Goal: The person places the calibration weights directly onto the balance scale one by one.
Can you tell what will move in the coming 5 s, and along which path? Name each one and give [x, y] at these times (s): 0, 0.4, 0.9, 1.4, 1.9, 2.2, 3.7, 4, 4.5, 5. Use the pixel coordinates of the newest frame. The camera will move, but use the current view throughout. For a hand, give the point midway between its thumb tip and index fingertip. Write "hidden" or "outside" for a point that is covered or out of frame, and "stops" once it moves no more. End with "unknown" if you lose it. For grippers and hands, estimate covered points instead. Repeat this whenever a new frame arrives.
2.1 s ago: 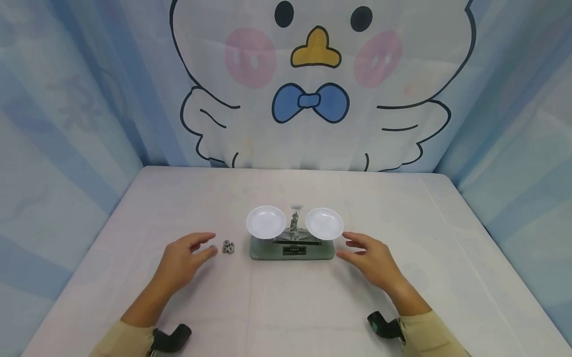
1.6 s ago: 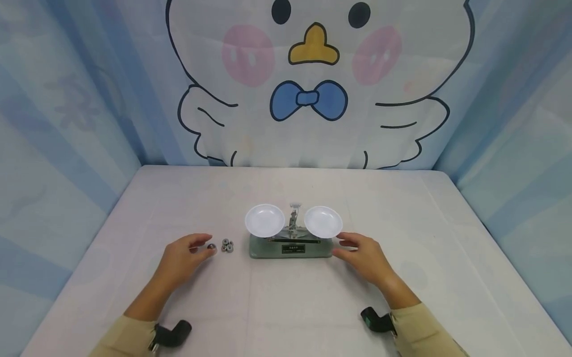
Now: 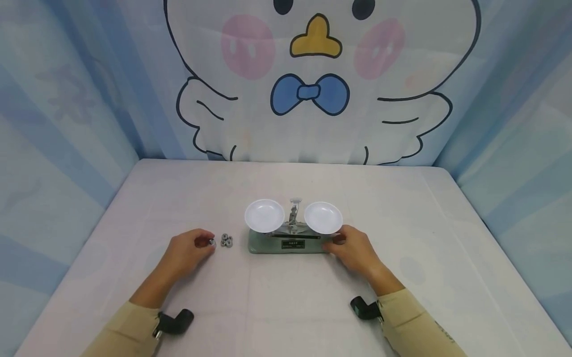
large steel calibration weight: [211, 241] [211, 239] [224, 216] [242, 207] [268, 206] [285, 204] [328, 210] stops
left hand: [217, 242] [215, 239] [228, 218] [246, 208] [271, 207] [288, 206] [332, 210] stops

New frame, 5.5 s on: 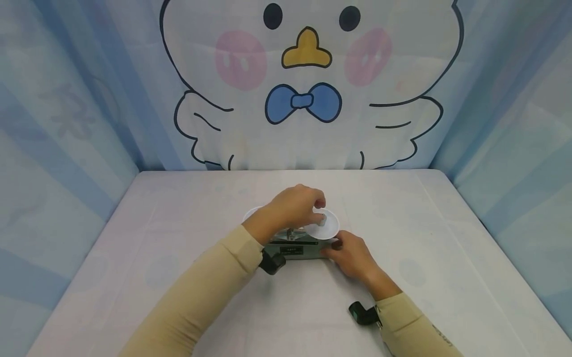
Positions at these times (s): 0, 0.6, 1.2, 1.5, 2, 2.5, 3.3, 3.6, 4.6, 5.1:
medium steel calibration weight: hidden hidden [224, 246] [224, 246] [224, 246] [224, 246] [225, 240] [225, 236] [256, 211] [257, 212]
left hand: [324, 213] [294, 203] [260, 211] [243, 221] [229, 235] [225, 239] [229, 239] [229, 233] [260, 211] [261, 212]

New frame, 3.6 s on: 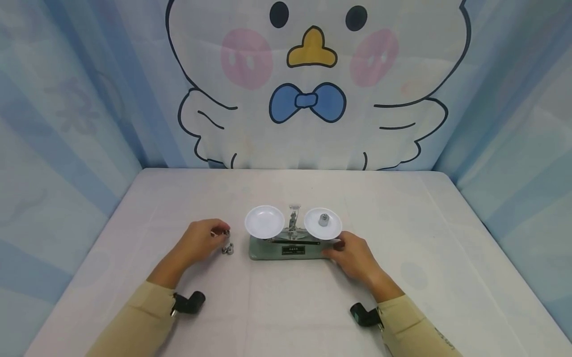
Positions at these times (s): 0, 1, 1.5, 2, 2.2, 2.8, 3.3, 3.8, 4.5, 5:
medium steel calibration weight: [227, 234] [259, 210] stops
left hand: [231, 232] [263, 210] [264, 211] [264, 212] [264, 211] [262, 211] [243, 211] [234, 232] [235, 247] [235, 247]

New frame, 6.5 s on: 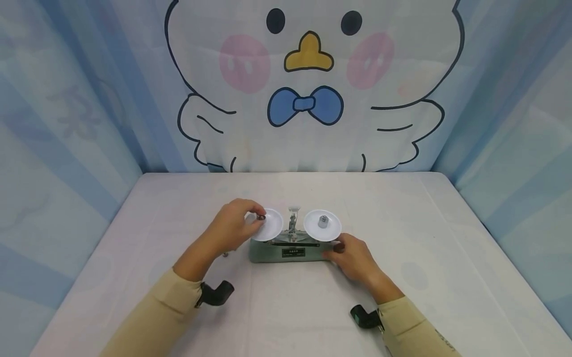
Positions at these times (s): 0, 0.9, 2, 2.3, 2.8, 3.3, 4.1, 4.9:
left hand: [266, 218] [272, 217] [271, 216] [260, 213] [236, 218] [236, 238] [238, 246] [239, 242]

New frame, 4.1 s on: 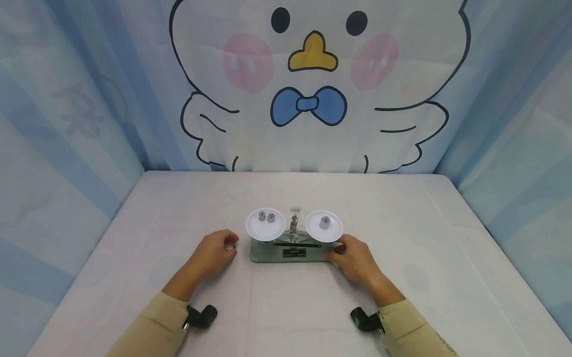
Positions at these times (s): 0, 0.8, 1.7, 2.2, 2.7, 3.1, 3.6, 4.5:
tiny steel calibration weight: [234, 246] [236, 243] [237, 221] [251, 220] [256, 222] stops
left hand: [240, 246] [241, 241] [240, 220] [253, 220] [260, 221] [261, 220] [261, 220] [245, 223]

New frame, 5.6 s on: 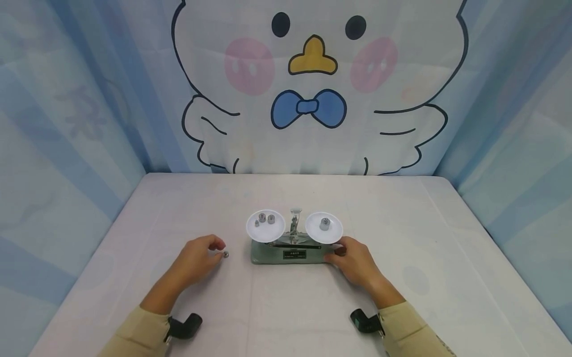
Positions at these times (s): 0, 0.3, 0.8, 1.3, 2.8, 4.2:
small steel calibration weight: [226, 255] [225, 253] [227, 253] [229, 254] [270, 227] hidden
left hand: [226, 250] [228, 252] [230, 253] [232, 253] [273, 228] unknown

